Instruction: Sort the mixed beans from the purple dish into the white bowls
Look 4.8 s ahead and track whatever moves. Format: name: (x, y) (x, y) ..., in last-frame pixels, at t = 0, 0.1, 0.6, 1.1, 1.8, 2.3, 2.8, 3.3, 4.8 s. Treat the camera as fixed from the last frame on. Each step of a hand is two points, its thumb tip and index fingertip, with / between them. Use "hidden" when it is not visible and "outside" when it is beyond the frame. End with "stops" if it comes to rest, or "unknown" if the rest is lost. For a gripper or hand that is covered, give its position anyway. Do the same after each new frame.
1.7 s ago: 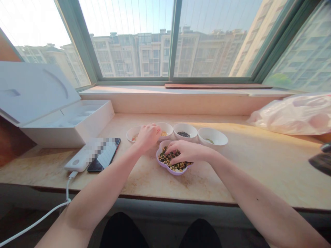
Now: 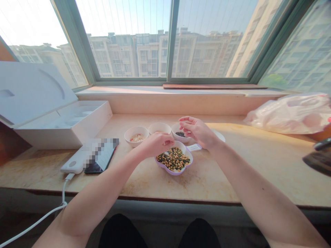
pinch of beans: (181, 126) (182, 125) (199, 124) (198, 131) (189, 124) (189, 125) hidden hidden hidden
pinch of yellow beans: hidden hidden hidden (173, 158) (170, 142) (162, 133) (159, 130) (156, 130) hidden
left hand: (172, 143)/(172, 148) (174, 147)/(175, 151) (175, 161)/(175, 159) (171, 158)/(175, 164) (169, 144)/(169, 146) (161, 133)/(161, 136) (157, 130)/(158, 132) (155, 130)/(156, 134) (172, 139)/(171, 139)
right hand: (178, 124)/(179, 122) (179, 123)/(181, 121) (200, 127)/(197, 127) (199, 135)/(199, 136) (190, 125)/(188, 127) (189, 126)/(187, 128) (176, 138)/(174, 138) (165, 163)/(163, 162) (190, 131)/(191, 134)

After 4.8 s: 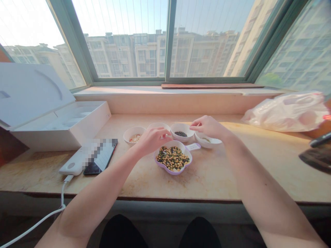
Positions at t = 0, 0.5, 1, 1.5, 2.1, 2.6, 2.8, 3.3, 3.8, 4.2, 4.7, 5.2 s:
pinch of dark beans: (191, 127) (205, 126) (208, 128) (208, 131) (207, 130) (205, 129) (197, 126) (184, 126) (183, 127) hidden hidden hidden
pinch of mixed beans: hidden hidden hidden hidden hidden hidden hidden (172, 157) (171, 156) (173, 141) (169, 141) hidden
left hand: (171, 139)/(170, 139) (171, 143)/(170, 147) (170, 144)/(170, 149) (170, 145)/(170, 149) (170, 145)/(170, 149) (170, 147)/(172, 151) (171, 151)/(174, 153) (171, 160)/(173, 163) (171, 158)/(173, 160) (174, 143)/(171, 145) (170, 142)/(169, 141) (174, 165)/(173, 162)
right hand: (189, 131)/(190, 134) (203, 127)/(209, 133) (206, 131)/(207, 133) (209, 134)/(207, 135) (210, 135)/(205, 133) (206, 134)/(204, 131) (197, 130)/(195, 128) (187, 128)/(182, 129) (184, 129)/(181, 130) (174, 144)/(173, 147) (174, 133)/(175, 136) (182, 130)/(178, 131)

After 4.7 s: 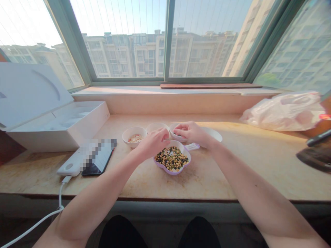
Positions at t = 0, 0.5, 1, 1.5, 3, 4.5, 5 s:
left hand: (169, 143)/(168, 141) (173, 165)/(172, 162) (169, 161)/(171, 165) (171, 163)/(173, 167) (154, 130)/(154, 132) (169, 139)/(169, 140) (156, 131)/(156, 137)
right hand: (173, 133)/(174, 136) (181, 130)/(177, 131) (179, 134)/(175, 135) (178, 133)/(174, 135) (168, 163)/(166, 162) (168, 140)/(163, 140) (169, 153)/(164, 155)

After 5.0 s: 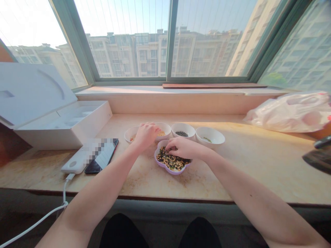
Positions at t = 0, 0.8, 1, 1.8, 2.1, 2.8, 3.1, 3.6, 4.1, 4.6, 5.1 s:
left hand: (158, 131)/(158, 137) (160, 130)/(160, 133) (162, 130)/(162, 134) (162, 130)/(162, 134) (158, 130)/(158, 135) (160, 131)/(160, 136) (161, 132)/(161, 136) (173, 134)/(175, 133) (163, 130)/(165, 134) (161, 131)/(159, 135) (163, 132)/(162, 139)
right hand: (171, 152)/(166, 155) (169, 151)/(164, 152) (166, 143)/(165, 141) (171, 145)/(165, 147) (168, 149)/(165, 153) (169, 149)/(163, 151) (169, 150)/(167, 152) (170, 133)/(181, 131) (169, 142)/(170, 141) (167, 167)/(159, 156) unknown

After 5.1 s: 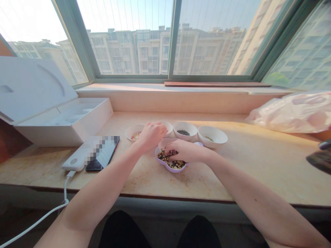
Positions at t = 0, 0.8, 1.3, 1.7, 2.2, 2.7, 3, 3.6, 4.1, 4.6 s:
pinch of black beans: hidden (169, 154) (182, 127) (183, 127) (182, 128) hidden hidden hidden hidden hidden
left hand: (165, 131)/(163, 137) (166, 132)/(167, 138) (174, 157)/(174, 158) (170, 154)/(173, 159) (170, 151)/(175, 155) (168, 136)/(173, 138) (160, 128)/(163, 130) (160, 128)/(161, 131) (160, 130)/(163, 131) (161, 131)/(163, 134)

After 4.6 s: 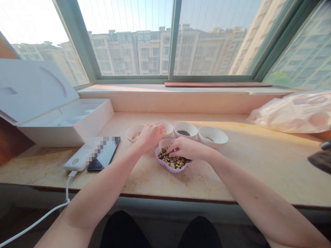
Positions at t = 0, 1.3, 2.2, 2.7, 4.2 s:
left hand: (161, 131)/(163, 134) (176, 156)/(177, 157) (174, 154)/(178, 160) (161, 129)/(163, 131) (163, 131)/(163, 135)
right hand: (171, 155)/(166, 157) (186, 126)/(182, 127) (184, 128)/(181, 127) (176, 143)/(168, 144) (170, 147)/(169, 150)

